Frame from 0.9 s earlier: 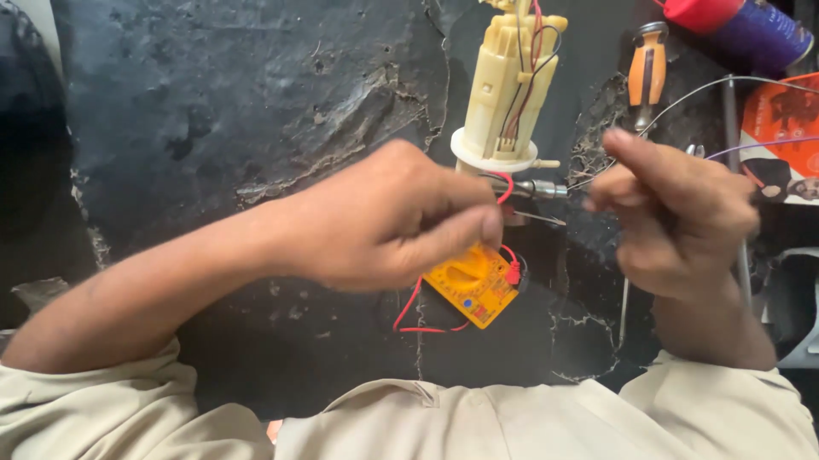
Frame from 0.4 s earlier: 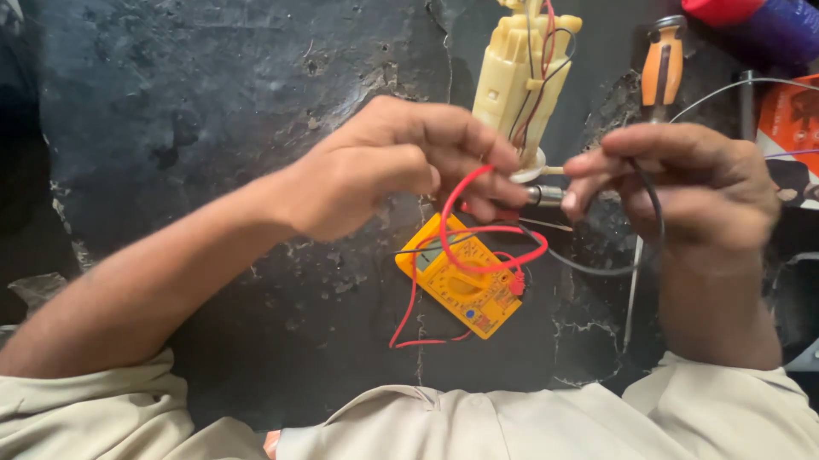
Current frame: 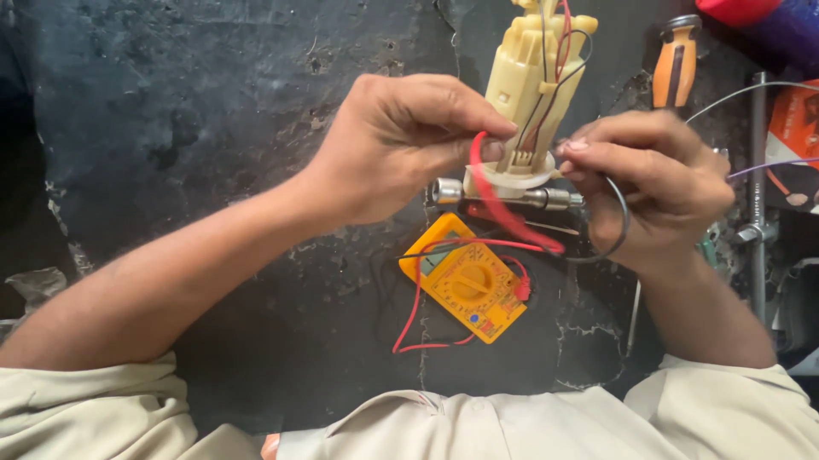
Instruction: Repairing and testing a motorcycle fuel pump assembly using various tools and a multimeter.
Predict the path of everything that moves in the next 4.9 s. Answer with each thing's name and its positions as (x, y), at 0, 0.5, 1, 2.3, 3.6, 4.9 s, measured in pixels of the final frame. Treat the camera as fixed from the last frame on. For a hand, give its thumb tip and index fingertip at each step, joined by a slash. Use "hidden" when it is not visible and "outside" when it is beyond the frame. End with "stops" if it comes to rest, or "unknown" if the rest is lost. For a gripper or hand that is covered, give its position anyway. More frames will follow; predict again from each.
red multimeter probe with lead: (479, 151) (528, 161) (545, 144) (547, 151) (550, 150) (557, 173)
black multimeter probe with lead: (612, 187) (597, 209) (586, 194) (583, 192) (609, 194) (599, 191)
left hand: (490, 149)/(506, 128) (510, 154)/(511, 134) (516, 152)/(514, 136) (519, 158)/(523, 137) (525, 160)/(526, 139) (520, 183)/(526, 157)
right hand: (568, 159)/(576, 146) (541, 215)/(566, 153) (556, 151)/(561, 154) (551, 152)/(559, 152) (564, 155)/(580, 147) (540, 158)/(574, 160)

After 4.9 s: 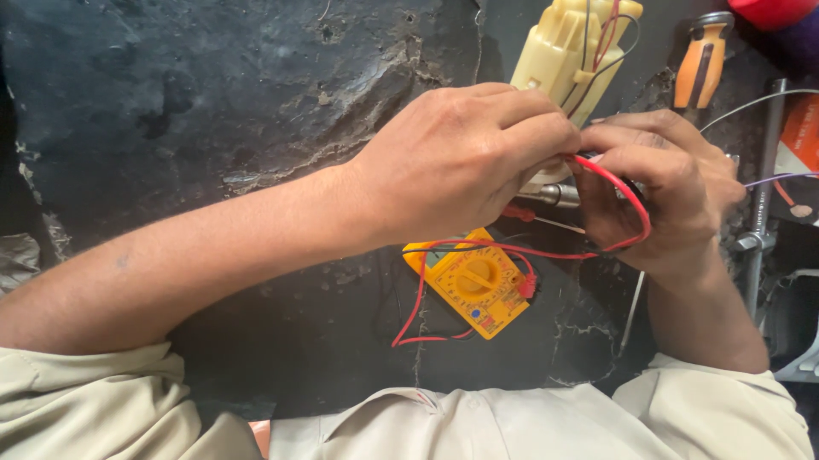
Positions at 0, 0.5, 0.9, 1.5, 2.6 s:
red multimeter probe with lead: (589, 165) (600, 144) (594, 143) (595, 149) (585, 146)
black multimeter probe with lead: (630, 187) (637, 178) (634, 179) (630, 178) (577, 154)
left hand: (546, 173)/(557, 145) (546, 154)/(559, 138) (552, 152)/(562, 131) (551, 160)/(558, 137) (529, 152)/(547, 138)

